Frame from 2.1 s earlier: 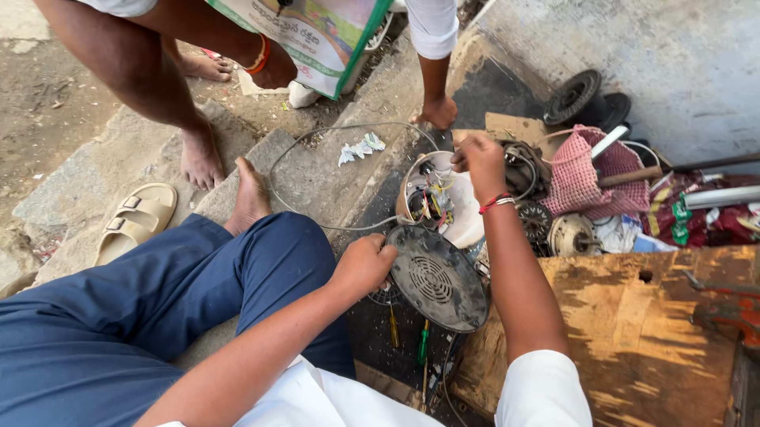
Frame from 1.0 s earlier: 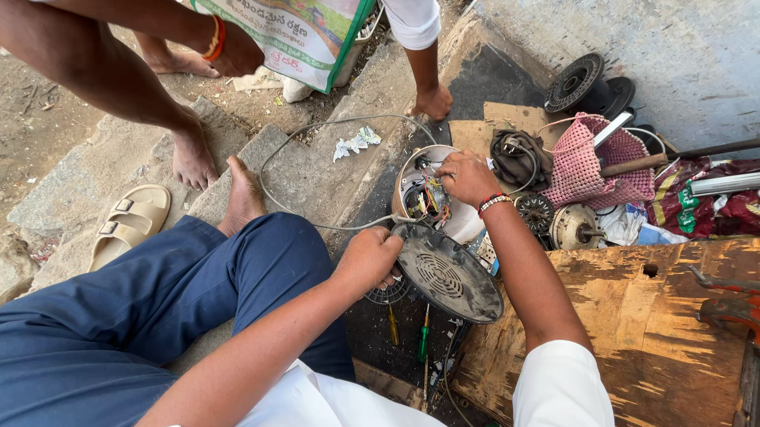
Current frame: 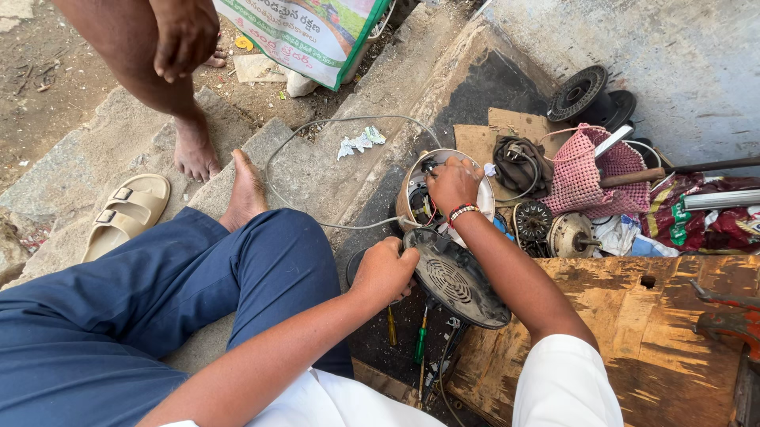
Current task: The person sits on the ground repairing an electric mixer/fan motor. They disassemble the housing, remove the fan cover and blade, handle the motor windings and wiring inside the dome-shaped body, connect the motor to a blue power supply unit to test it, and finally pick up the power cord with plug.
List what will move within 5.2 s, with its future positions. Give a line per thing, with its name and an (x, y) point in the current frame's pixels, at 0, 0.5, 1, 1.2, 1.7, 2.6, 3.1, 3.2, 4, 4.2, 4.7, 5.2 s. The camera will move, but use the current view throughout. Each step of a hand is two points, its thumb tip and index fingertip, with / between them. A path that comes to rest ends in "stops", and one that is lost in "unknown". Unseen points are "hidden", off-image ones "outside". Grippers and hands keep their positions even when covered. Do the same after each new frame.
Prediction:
round black vented base cover: (456, 280) (455, 272) (456, 278) (451, 281) (446, 271) (451, 261) (460, 265) (461, 266) (462, 267) (464, 268) (471, 266) (483, 273)
left hand: (411, 251)/(407, 264) (407, 243)/(408, 254) (408, 245)/(409, 256) (409, 254)/(407, 263) (408, 245)/(404, 254) (416, 239)/(410, 247) (418, 245)/(414, 252) (418, 247)/(413, 254) (418, 246)/(413, 250) (419, 246)/(415, 250) (422, 236)/(418, 249) (427, 205)/(408, 209)
right hand: (429, 180)/(434, 178) (423, 173)/(434, 174) (439, 178)/(445, 173) (438, 167)/(438, 161) (423, 171)/(429, 169) (425, 169)/(430, 169) (428, 167)/(432, 172) (427, 168)/(432, 173) (431, 173)/(435, 175) (432, 170)/(442, 171) (536, 298)/(549, 258) (498, 315)/(519, 299)

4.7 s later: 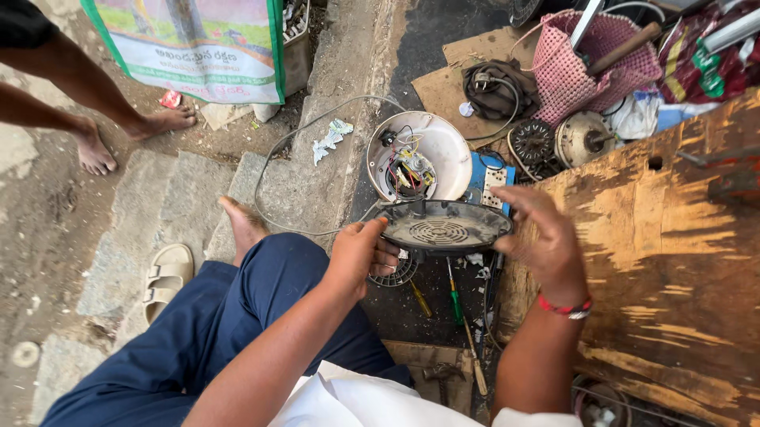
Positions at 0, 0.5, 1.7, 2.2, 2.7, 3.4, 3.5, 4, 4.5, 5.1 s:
round black vented base cover: (443, 228) (443, 233) (444, 237) (445, 236) (446, 235) (446, 232) (445, 233) (446, 233) (442, 235) (426, 240)
left hand: (382, 220)/(387, 232) (374, 188)/(361, 198) (399, 130)/(395, 131) (400, 130)/(399, 130) (397, 134)/(398, 133) (396, 135)/(402, 130) (397, 135)/(399, 132) (400, 132)/(401, 130) (398, 132)/(412, 123) (381, 205)/(384, 202)
right hand: (490, 244)/(494, 196) (480, 268)/(492, 245) (492, 265)/(501, 238) (494, 265)/(502, 237) (495, 263)/(501, 237) (492, 259)/(501, 234) (491, 261)/(501, 234) (492, 261)/(502, 234) (487, 261)/(496, 237) (482, 263)/(472, 244)

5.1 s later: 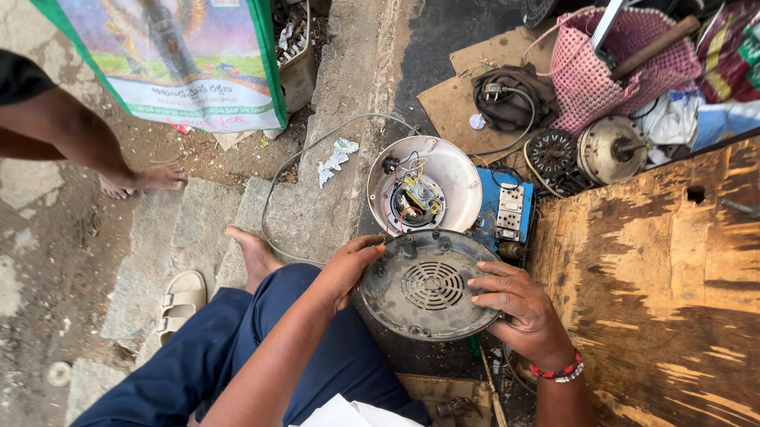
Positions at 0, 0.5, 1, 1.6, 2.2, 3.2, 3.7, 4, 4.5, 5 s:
round black vented base cover: (432, 285) (425, 283) (423, 282) (423, 280) (420, 279) (421, 268) stops
left hand: (381, 248)/(386, 241) (371, 271)/(379, 262) (368, 268)/(377, 259) (369, 267)/(377, 257) (368, 263)/(378, 252) (371, 201)/(360, 211) (384, 172)/(374, 164) (390, 169)/(378, 163) stops
right hand: (491, 321)/(479, 303) (491, 244)/(477, 218) (403, 174)/(406, 171) (405, 170)/(408, 169) (402, 175)/(407, 175) (402, 174)/(406, 172) (401, 173)/(405, 170) (400, 171)/(404, 169) (400, 170)/(406, 173) (405, 173)/(411, 170)

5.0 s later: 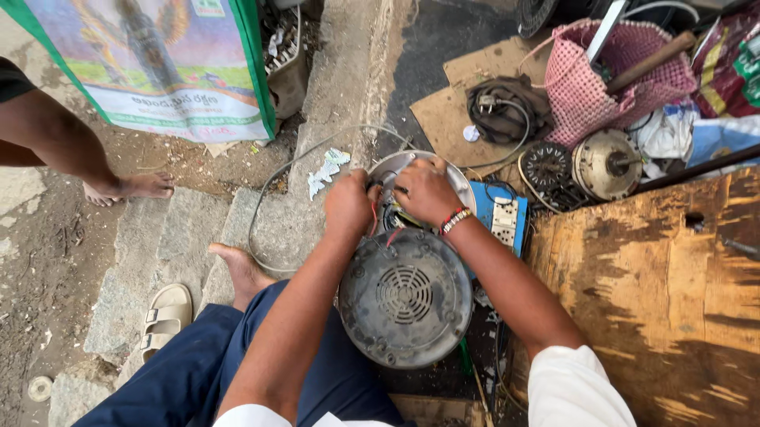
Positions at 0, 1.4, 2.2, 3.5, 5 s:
round black vented base cover: (405, 295) (406, 308) (422, 304) (432, 297) (418, 317)
left hand: (379, 188)/(362, 184) (362, 262)/(357, 259) (372, 268)/(373, 264) (368, 260)/(365, 266) (363, 288)/(364, 279)
right hand: (395, 194)/(402, 191) (409, 199)/(408, 194) (401, 213)/(392, 213) (387, 208)/(391, 205) (401, 253)/(406, 246)

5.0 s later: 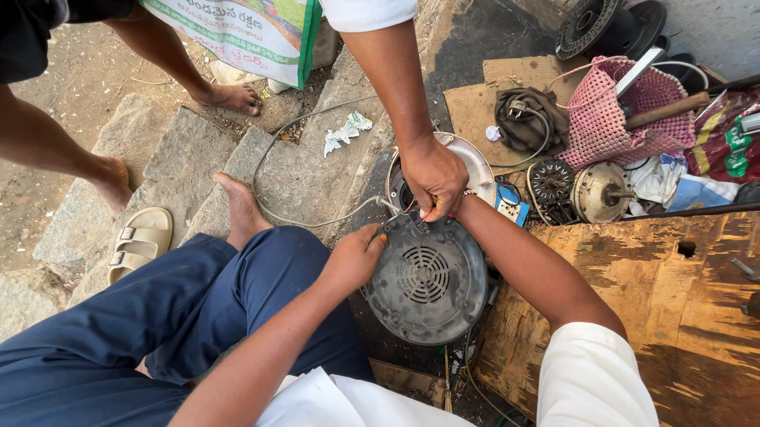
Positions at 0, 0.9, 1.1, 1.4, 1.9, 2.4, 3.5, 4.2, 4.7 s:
round black vented base cover: (424, 278) (424, 265) (425, 266) (423, 266) (425, 267) (427, 270) (429, 273) (423, 284) (357, 331)
left hand: (383, 238)/(382, 231) (381, 222)/(381, 226) (383, 224)/(384, 225) (380, 221)/(385, 221) (381, 225)/(386, 221) (379, 239)/(383, 236) (379, 246)/(378, 242) (360, 277)/(360, 280) (280, 342)/(295, 333)
right hand: (427, 214)/(432, 209) (414, 202)/(420, 196) (414, 205)/(422, 196) (415, 205)/(423, 201) (407, 168)/(403, 170) (472, 202)/(473, 198) (421, 253)/(426, 249) (419, 230)/(423, 220) (406, 232)/(410, 220)

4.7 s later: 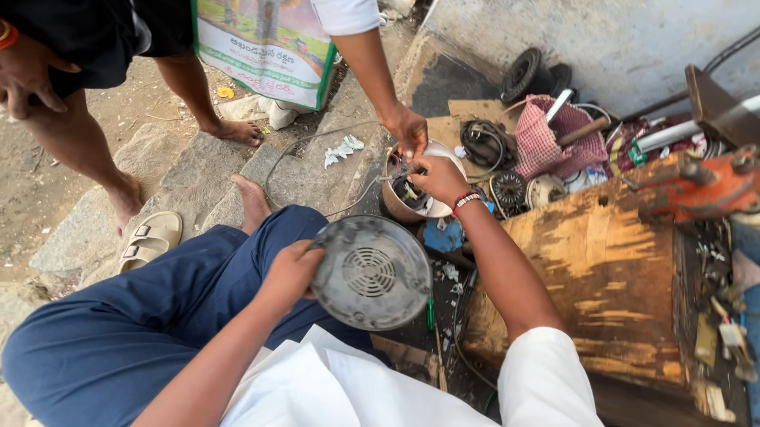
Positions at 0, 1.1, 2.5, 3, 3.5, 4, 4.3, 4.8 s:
round black vented base cover: (370, 273) (421, 343) (412, 332) stops
left hand: (321, 251)/(329, 252) (257, 262)/(263, 253) (389, 211)/(382, 200) (382, 194)/(377, 193) (377, 190)/(371, 190) (373, 188)/(370, 186) (291, 197)/(292, 192) (32, 261)/(33, 252)
right hand: (410, 178)/(412, 172) (455, 363)/(455, 357) (429, 286)/(427, 279) (436, 266)/(434, 260) (442, 260)/(441, 255) (437, 258)/(435, 253) (429, 232)/(429, 222) (411, 205)/(415, 187)

